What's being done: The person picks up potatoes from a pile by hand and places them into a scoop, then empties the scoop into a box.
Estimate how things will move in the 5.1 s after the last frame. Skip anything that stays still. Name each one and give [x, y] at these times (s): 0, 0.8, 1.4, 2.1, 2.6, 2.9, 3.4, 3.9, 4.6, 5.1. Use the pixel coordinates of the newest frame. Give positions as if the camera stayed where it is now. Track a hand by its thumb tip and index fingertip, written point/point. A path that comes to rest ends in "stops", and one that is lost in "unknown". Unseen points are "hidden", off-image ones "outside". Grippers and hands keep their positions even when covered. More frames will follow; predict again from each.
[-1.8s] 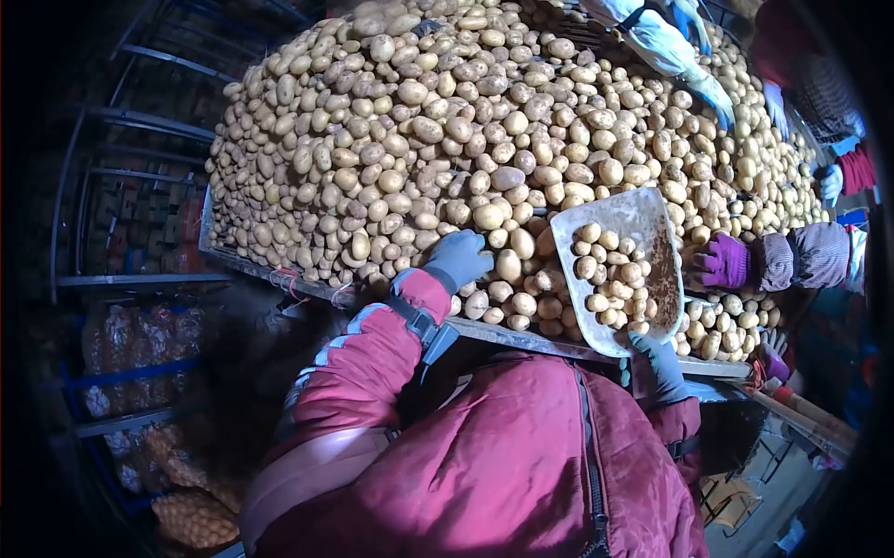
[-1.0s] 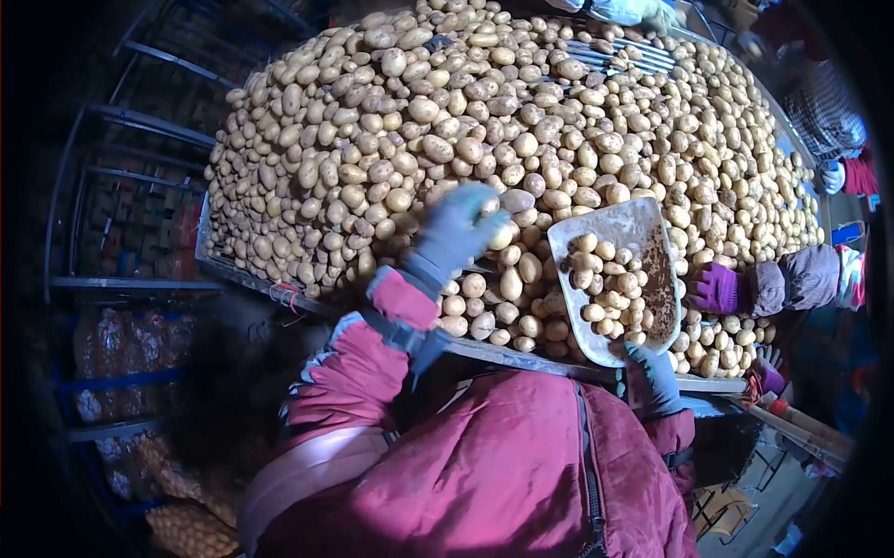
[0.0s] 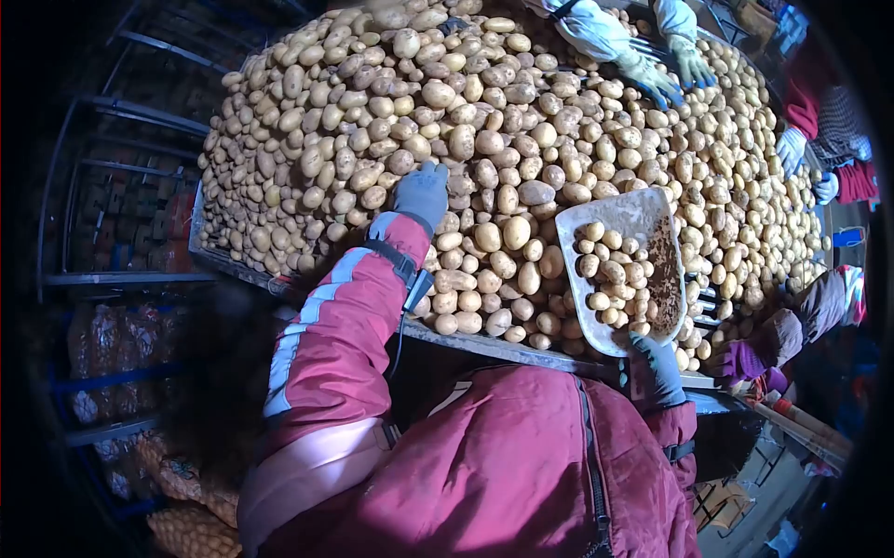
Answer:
white plastic scoop: [622, 272] [625, 273] [685, 300] [697, 310] [677, 301] [677, 304] [676, 302] [676, 300] [673, 292] [671, 295]
left hand: [436, 188]/[440, 177] [507, 185]/[496, 163] [649, 207]/[634, 168] [576, 166]/[564, 150] [570, 184]/[563, 166] [547, 218]/[541, 214] [556, 182]/[546, 174] [569, 175]/[564, 167] [605, 163]/[600, 158] [541, 205]/[537, 197]
right hand: [631, 338]/[628, 322] [633, 343]/[629, 328] [680, 360]/[674, 354] [689, 373]/[680, 366] [677, 360]/[669, 351] [673, 359]/[659, 362] [674, 357]/[659, 362] [675, 357]/[666, 356] stops

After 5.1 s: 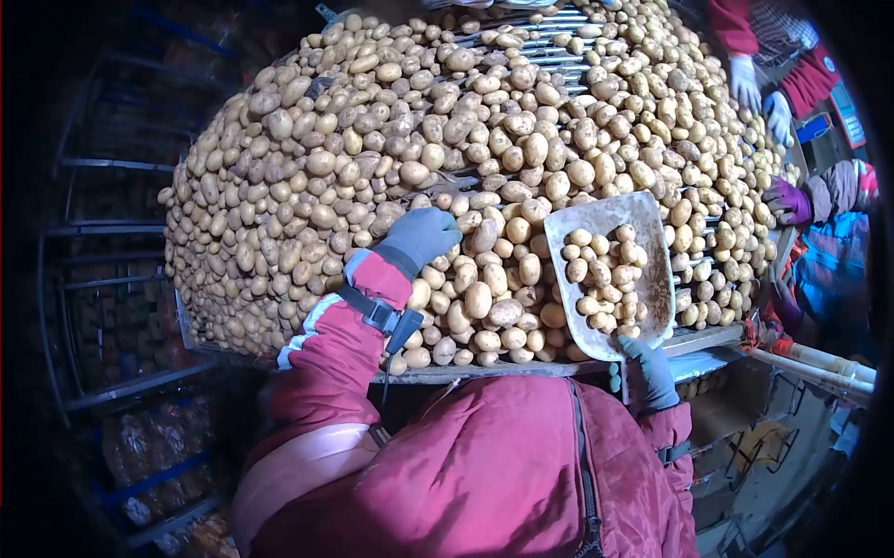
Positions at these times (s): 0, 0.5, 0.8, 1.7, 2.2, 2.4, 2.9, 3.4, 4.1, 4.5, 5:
white plastic scoop: [610, 275] [610, 275] [603, 274] [612, 276] [610, 273] [602, 268] [598, 268] [613, 264] [667, 234] [662, 249] [674, 257]
small yellow potato: hidden [465, 199] [577, 212] hidden hidden hidden hidden hidden hidden hidden hidden
left hand: [452, 228]/[449, 221] [459, 205]/[464, 193] [426, 194]/[433, 178] [494, 236]/[491, 209] [397, 199]/[386, 188] [407, 206]/[397, 201] [451, 207]/[433, 180] [486, 170]/[467, 158] [499, 176]/[488, 160] [501, 153]/[481, 128] [603, 148]/[588, 116]
right hand: [625, 337]/[621, 332] [625, 336]/[621, 329] [621, 335]/[615, 328] [613, 338]/[610, 331] [618, 336]/[613, 334] [622, 332]/[620, 325] [627, 327]/[623, 317] [634, 328]/[630, 319] [673, 304]/[668, 289] [669, 315]/[664, 302] [672, 322]/[666, 311]

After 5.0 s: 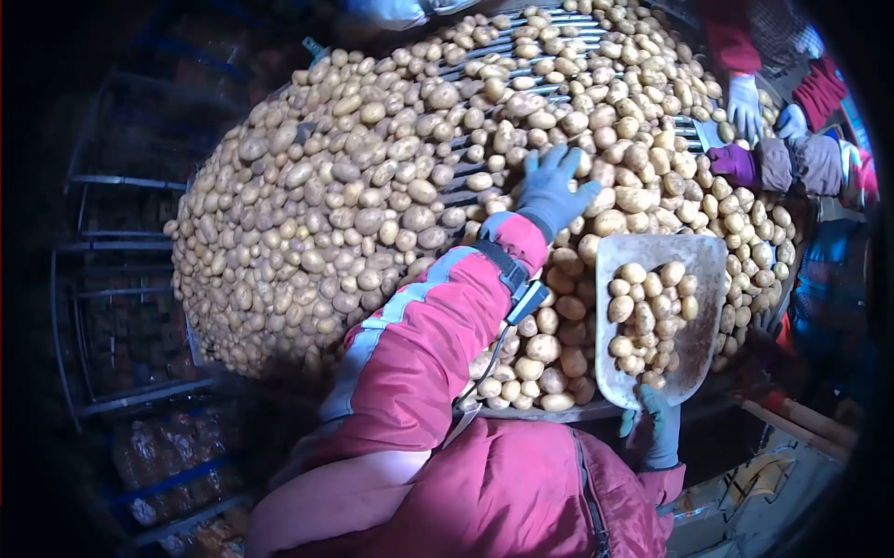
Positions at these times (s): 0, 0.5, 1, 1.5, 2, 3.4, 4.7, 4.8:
white plastic scoop: [659, 318] [630, 318] [614, 324] [614, 323] [617, 317] [617, 308] stops
left hand: [592, 195]/[577, 157] [498, 199]/[496, 191] [521, 182]/[527, 176] [514, 185]/[521, 176] [492, 201]/[498, 195] [540, 179]/[545, 170] [551, 172]/[546, 156] [590, 222]/[590, 194]
right hand: [647, 389]/[645, 373] [635, 390]/[633, 377] [623, 394]/[620, 384] [621, 391]/[617, 384] [628, 389]/[623, 383] [633, 381]/[632, 364] stops

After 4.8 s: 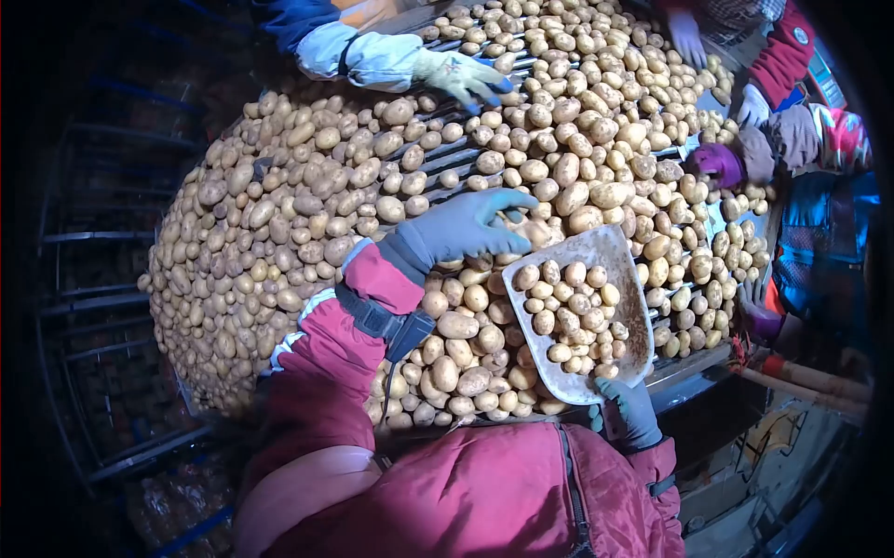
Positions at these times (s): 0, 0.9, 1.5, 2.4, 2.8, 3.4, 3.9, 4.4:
white plastic scoop: [581, 312] [582, 314] [583, 317] [595, 296] [576, 297] [553, 316] [545, 313] [545, 315]
left hand: [530, 243]/[530, 212] [469, 133]/[476, 119] [503, 175]/[506, 164] [504, 324]/[479, 277] [373, 298]/[368, 285] [383, 282]/[389, 270] [388, 281]/[393, 267] [406, 305]/[392, 268]
right hand: [603, 381]/[600, 365] [603, 379]/[596, 378] [602, 383]/[598, 376] [612, 368]/[605, 364] [604, 368]/[598, 354] [589, 380]/[586, 374] [579, 379]/[579, 373] [578, 382]/[574, 371]

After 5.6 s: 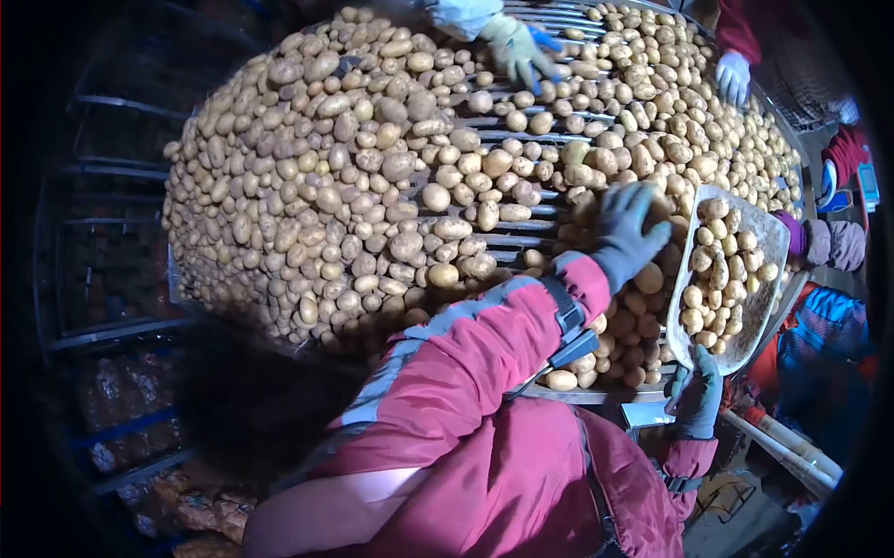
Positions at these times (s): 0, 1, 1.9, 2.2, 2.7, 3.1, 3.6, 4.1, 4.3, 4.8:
white plastic scoop: [726, 276] [651, 279] [620, 316] [642, 360] [629, 404] [609, 419] [614, 414] [638, 371] [622, 355] [591, 327]
pair of pale potatoes: hidden hidden hidden hidden [524, 335] [610, 371] hidden hidden hidden hidden
left hand: [663, 234]/[645, 197] [464, 206]/[452, 193] [447, 218]/[451, 206] [502, 281]/[505, 254] [525, 356]/[543, 328] [626, 377]/[639, 356] [647, 394]/[665, 367] [480, 240]/[486, 210] [480, 233]/[479, 225] [428, 339]/[433, 313]
right hand: [704, 351]/[687, 356] [642, 354]/[629, 354] [601, 381]/[584, 386] [613, 421]/[607, 412] [601, 459]/[598, 447] [581, 467]/[582, 455] [586, 463]/[584, 452] [608, 427]/[602, 420] [601, 416]/[594, 408] [587, 398]/[583, 382]

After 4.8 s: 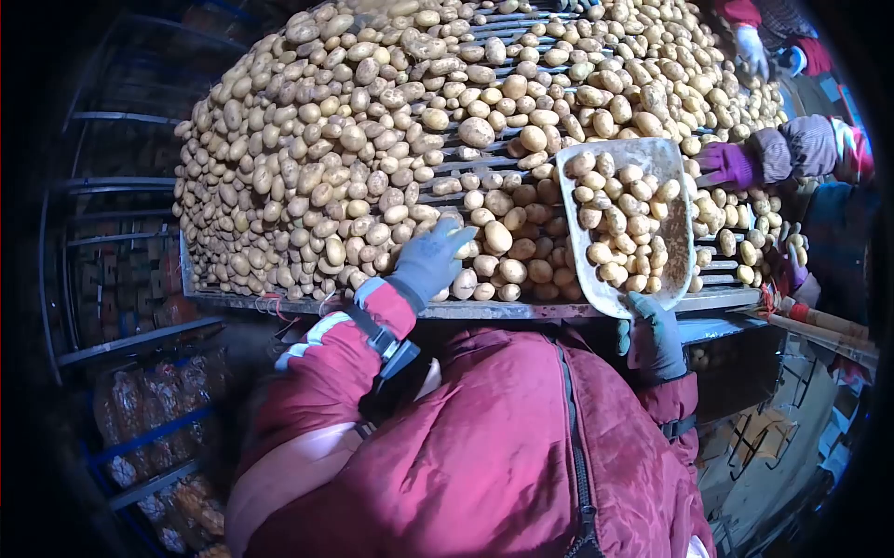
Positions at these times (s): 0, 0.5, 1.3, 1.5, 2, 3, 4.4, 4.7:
white plastic scoop: [626, 225] [654, 287] [727, 472] [737, 466] [759, 424] [734, 450] [314, 217] [250, 236]
oval yellow potato: hidden [492, 181] [587, 174] [587, 175] [593, 179] [591, 177] hidden hidden
left hand: [462, 263]/[465, 237] [494, 175]/[493, 167] [598, 185]/[593, 152] [598, 185]/[593, 153] [601, 189]/[598, 157] [596, 196]/[595, 167] [327, 259]/[337, 247] [258, 258]/[270, 251]
right hand: [637, 298]/[628, 288] [650, 360]/[641, 358] [702, 474]/[699, 465] [719, 459]/[715, 451] [743, 428]/[741, 423] [701, 464]/[698, 460] [424, 255]/[428, 256] [467, 262]/[462, 260]

